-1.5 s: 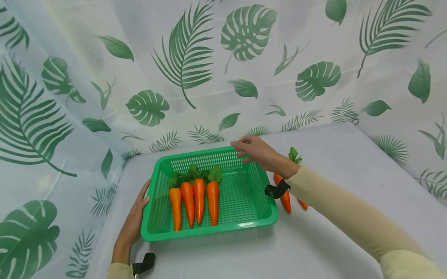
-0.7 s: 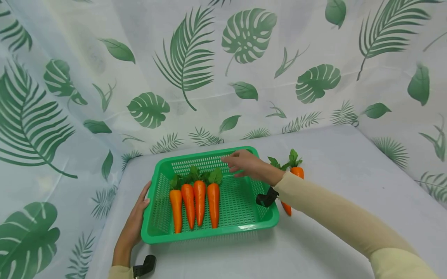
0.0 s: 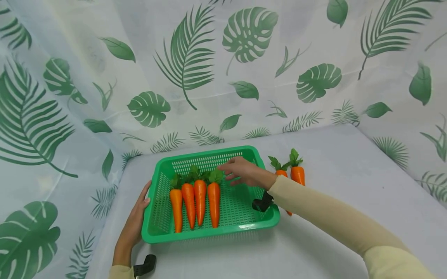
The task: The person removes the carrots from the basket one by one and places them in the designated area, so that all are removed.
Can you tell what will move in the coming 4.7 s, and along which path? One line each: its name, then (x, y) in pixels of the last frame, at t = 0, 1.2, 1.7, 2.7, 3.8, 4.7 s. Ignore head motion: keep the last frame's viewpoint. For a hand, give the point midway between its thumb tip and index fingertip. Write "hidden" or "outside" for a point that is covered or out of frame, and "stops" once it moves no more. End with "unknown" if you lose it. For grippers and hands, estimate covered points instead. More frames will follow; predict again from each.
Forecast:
right hand: (227, 167) (220, 179) (218, 183) (217, 180) stops

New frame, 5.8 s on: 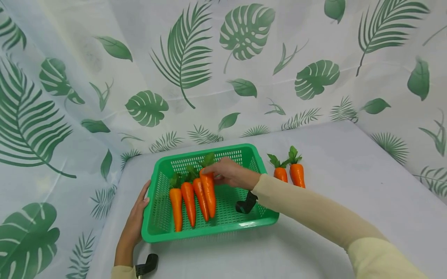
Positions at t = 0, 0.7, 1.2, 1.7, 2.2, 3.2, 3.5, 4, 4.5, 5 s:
orange carrot with green leaves: (209, 192) (217, 186) (229, 178) (243, 173) (257, 167) (284, 171) (292, 172) (305, 177) (314, 178) (318, 182)
right hand: (210, 173) (218, 169) (229, 161) (241, 155) (256, 150) (282, 152) (289, 154) (304, 157) (314, 160) (318, 162)

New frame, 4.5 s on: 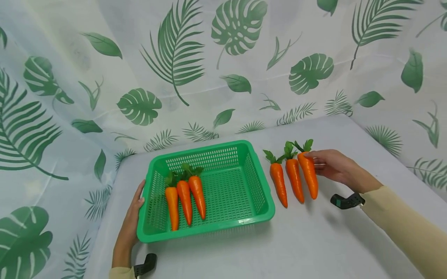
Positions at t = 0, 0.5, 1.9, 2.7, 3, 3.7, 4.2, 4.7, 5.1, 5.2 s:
orange carrot with green leaves: (309, 174) (311, 174) (302, 177) (300, 178) (300, 179) (296, 180) stops
right hand: (309, 155) (313, 157) (312, 159) (307, 161) (309, 159) (316, 150) (306, 138) (294, 133) (284, 129) (282, 128)

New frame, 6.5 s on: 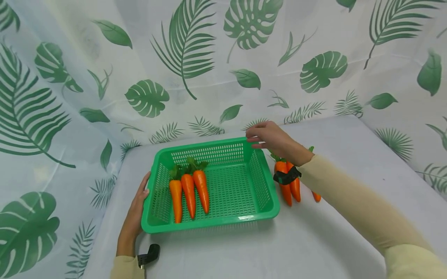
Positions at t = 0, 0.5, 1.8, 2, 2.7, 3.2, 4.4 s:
right hand: (253, 134) (244, 140) (221, 154) (218, 157) (209, 167) (206, 172) (206, 171)

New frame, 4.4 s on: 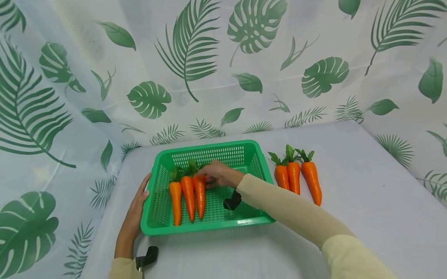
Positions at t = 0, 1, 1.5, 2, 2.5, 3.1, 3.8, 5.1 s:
orange carrot with green leaves: (200, 195) (200, 196) (200, 193) (200, 188) (202, 185) (209, 181) (216, 179) (238, 170)
right hand: (206, 173) (203, 177) (204, 175) (204, 170) (205, 167) (212, 161) (216, 160) (238, 152)

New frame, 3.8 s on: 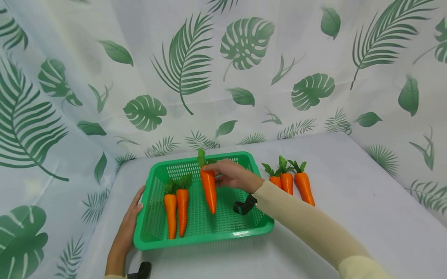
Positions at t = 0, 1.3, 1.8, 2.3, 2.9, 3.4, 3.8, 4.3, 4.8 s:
orange carrot with green leaves: (210, 189) (231, 179) (243, 178) (251, 178) (261, 175) (270, 176) (277, 179) (285, 179) (293, 179)
right hand: (210, 170) (232, 162) (243, 158) (251, 161) (260, 157) (270, 158) (278, 160) (284, 161) (293, 161)

